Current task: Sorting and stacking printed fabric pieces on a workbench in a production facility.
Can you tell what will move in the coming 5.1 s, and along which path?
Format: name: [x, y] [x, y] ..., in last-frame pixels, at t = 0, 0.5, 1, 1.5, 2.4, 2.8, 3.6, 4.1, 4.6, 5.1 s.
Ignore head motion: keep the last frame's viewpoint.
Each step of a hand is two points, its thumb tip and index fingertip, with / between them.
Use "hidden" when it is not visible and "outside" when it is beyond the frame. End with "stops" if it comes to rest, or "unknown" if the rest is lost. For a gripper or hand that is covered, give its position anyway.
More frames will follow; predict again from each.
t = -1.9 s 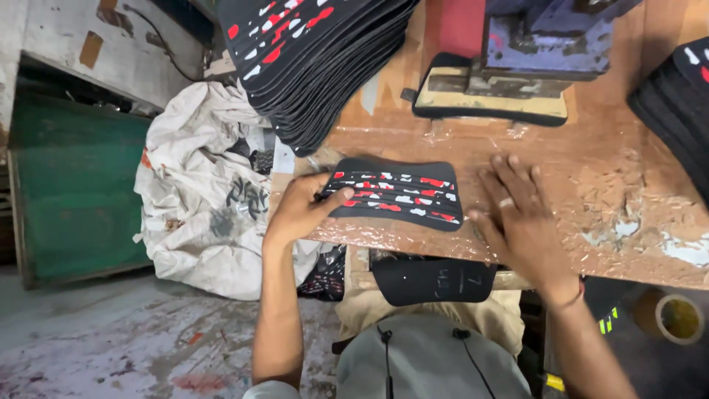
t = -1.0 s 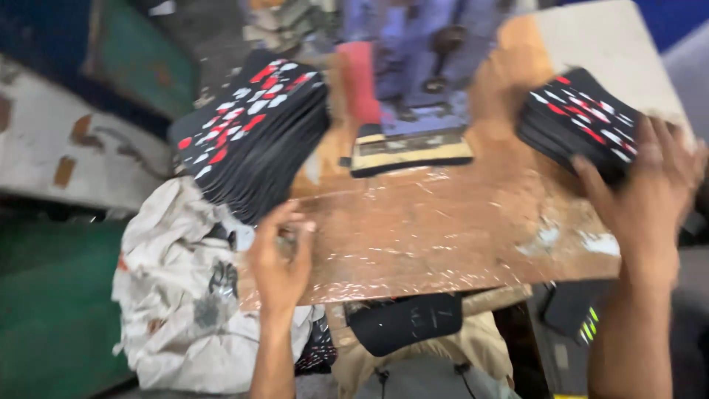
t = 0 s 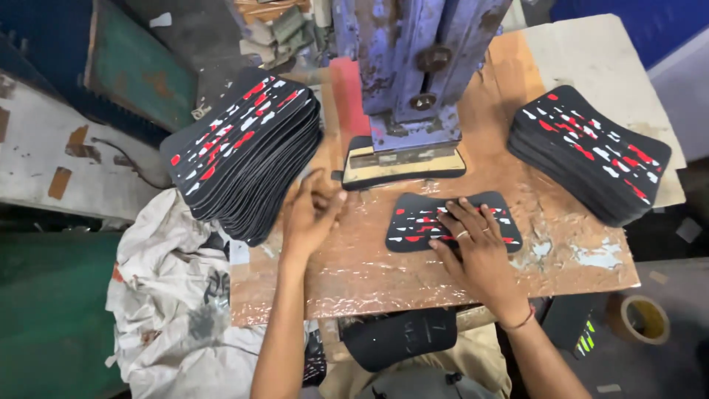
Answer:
black fabric piece with red and white print: [403, 170] [362, 207] [341, 259] [340, 259] [229, 115] [229, 115] [229, 115] [229, 115] [229, 115] hidden
black fabric piece with red and white print: [454, 223] [462, 223] [404, 164] [402, 166] [402, 166] [402, 166] [399, 176] [338, 258] [336, 261] [233, 126]
black fabric piece with red and white print: [595, 144] [595, 144] [595, 144] [595, 144] [587, 129] [451, 223] [444, 221] [399, 156] [402, 163] [402, 163]
left hand: [343, 196]/[322, 170] [316, 245]/[316, 220] [310, 260]/[311, 254] [308, 263]/[310, 251] [305, 224]/[293, 205] [335, 232]/[325, 212] [351, 194]/[350, 178] [303, 261]/[307, 259] [305, 267]/[307, 259] [192, 155]/[179, 140]
right hand: [433, 243]/[442, 215] [420, 290]/[433, 238] [362, 224]/[366, 180] [415, 268]/[416, 232] [560, 159]/[596, 122] [426, 255]/[441, 217] [412, 286]/[418, 240] [368, 218]/[368, 174] [410, 263]/[410, 225] [415, 265]/[416, 232]

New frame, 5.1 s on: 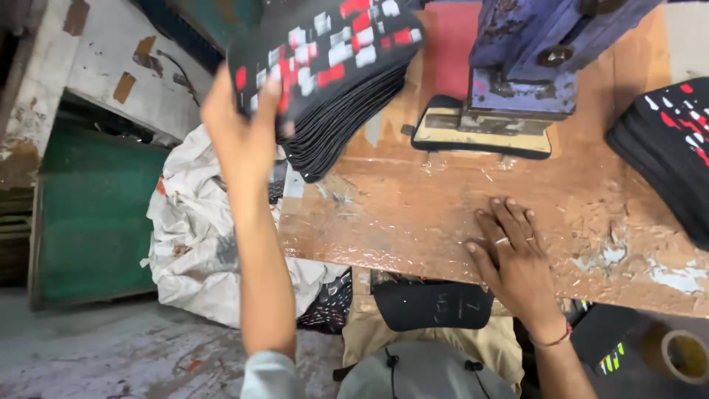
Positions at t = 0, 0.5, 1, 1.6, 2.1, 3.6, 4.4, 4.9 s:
black fabric piece with red and white print: [327, 55] [321, 42] [321, 42] [321, 42] [321, 42] hidden hidden hidden
black fabric piece with red and white print: [481, 135] [481, 135] [481, 135] [484, 128] [383, 216] [338, 25] [328, 45] [328, 45]
black fabric piece with red and white print: [681, 122] [688, 127] [535, 200] [521, 206] [518, 134] [485, 124] [485, 124] [486, 134]
black fabric piece with red and white print: hidden hidden outside outside outside outside [517, 200] [517, 199]
left hand: [277, 79]/[266, 61] [388, 187]/[385, 167] [393, 190]/[387, 172] [424, 137]/[421, 112] [349, 219]/[350, 215] [339, 91]/outside [402, 171]/[384, 134] [427, 146]/[429, 124]
right hand: [472, 245]/[481, 212] [672, 168]/[693, 141] [503, 225]/[518, 216] [483, 235]/[499, 212] [454, 179]/[477, 127] [676, 168]/outside [500, 218]/[515, 197] [470, 247]/[487, 213]

